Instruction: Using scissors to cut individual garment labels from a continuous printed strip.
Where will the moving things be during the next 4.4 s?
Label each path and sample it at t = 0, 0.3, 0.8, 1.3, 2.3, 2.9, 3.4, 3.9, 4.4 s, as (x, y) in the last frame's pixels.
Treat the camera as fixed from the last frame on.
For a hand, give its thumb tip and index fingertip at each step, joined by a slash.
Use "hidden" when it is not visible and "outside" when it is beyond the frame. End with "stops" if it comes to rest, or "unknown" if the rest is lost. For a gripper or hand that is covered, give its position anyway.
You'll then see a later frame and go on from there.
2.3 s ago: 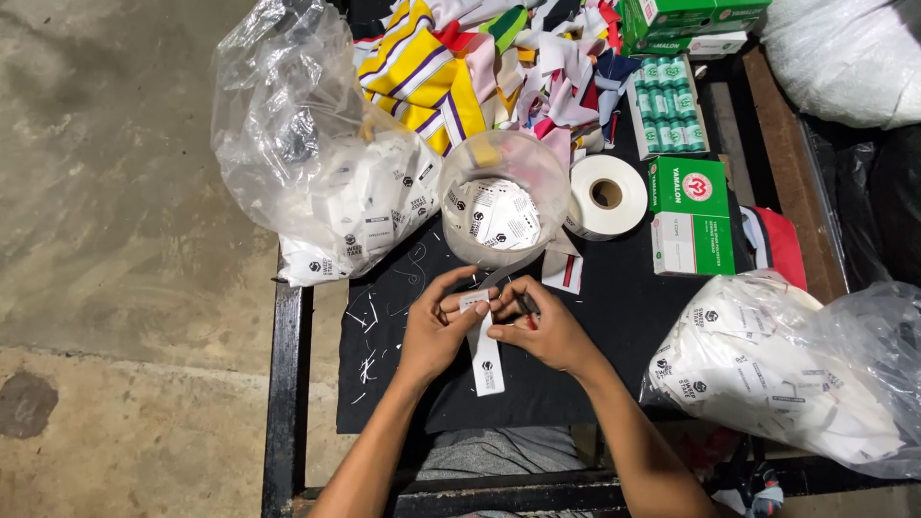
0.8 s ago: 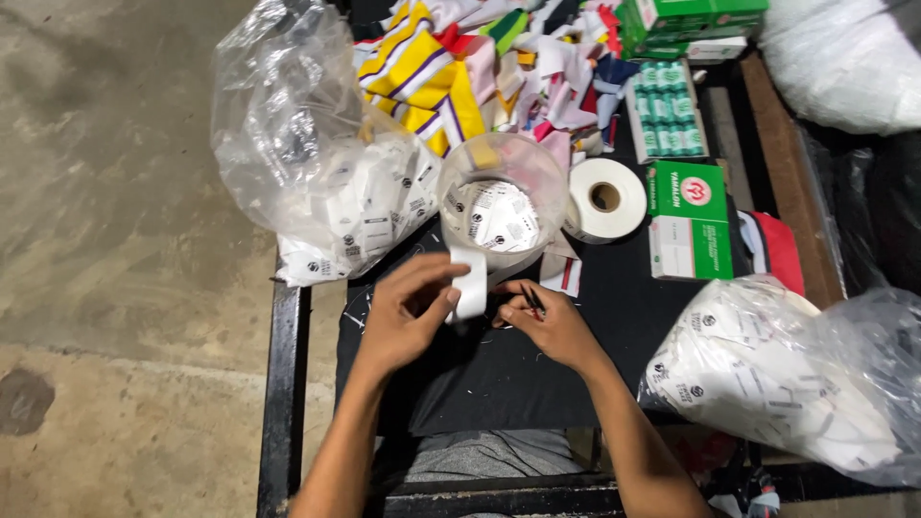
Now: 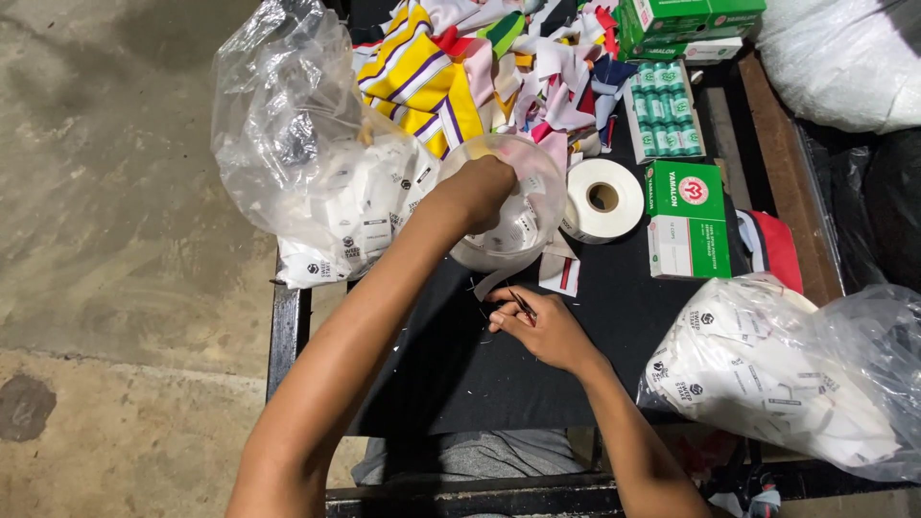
small black thread snips: (521, 305) (520, 305) (524, 303) (607, 267) (626, 268) (546, 299) (536, 312) (537, 317) (529, 322)
printed label strip on white roll: (504, 275) (504, 275) (504, 275) (513, 268) (507, 294) (511, 296) (505, 304) (497, 301) (493, 294)
left hand: (489, 213)/(498, 201) (480, 206)/(495, 197) (524, 200)/(514, 204) (487, 293)/(477, 275) (486, 354)/(475, 357) (495, 331)/(486, 338) (499, 329)/(495, 297) (489, 322)/(493, 307) (498, 335)/(499, 309)
right hand: (494, 318)/(487, 302) (494, 319)/(489, 303) (485, 303)/(495, 316) (576, 260)/(571, 253) (598, 258)/(602, 240) (513, 312)/(513, 308) (502, 324)/(503, 328) (517, 331)/(513, 325) (527, 327)/(516, 329)

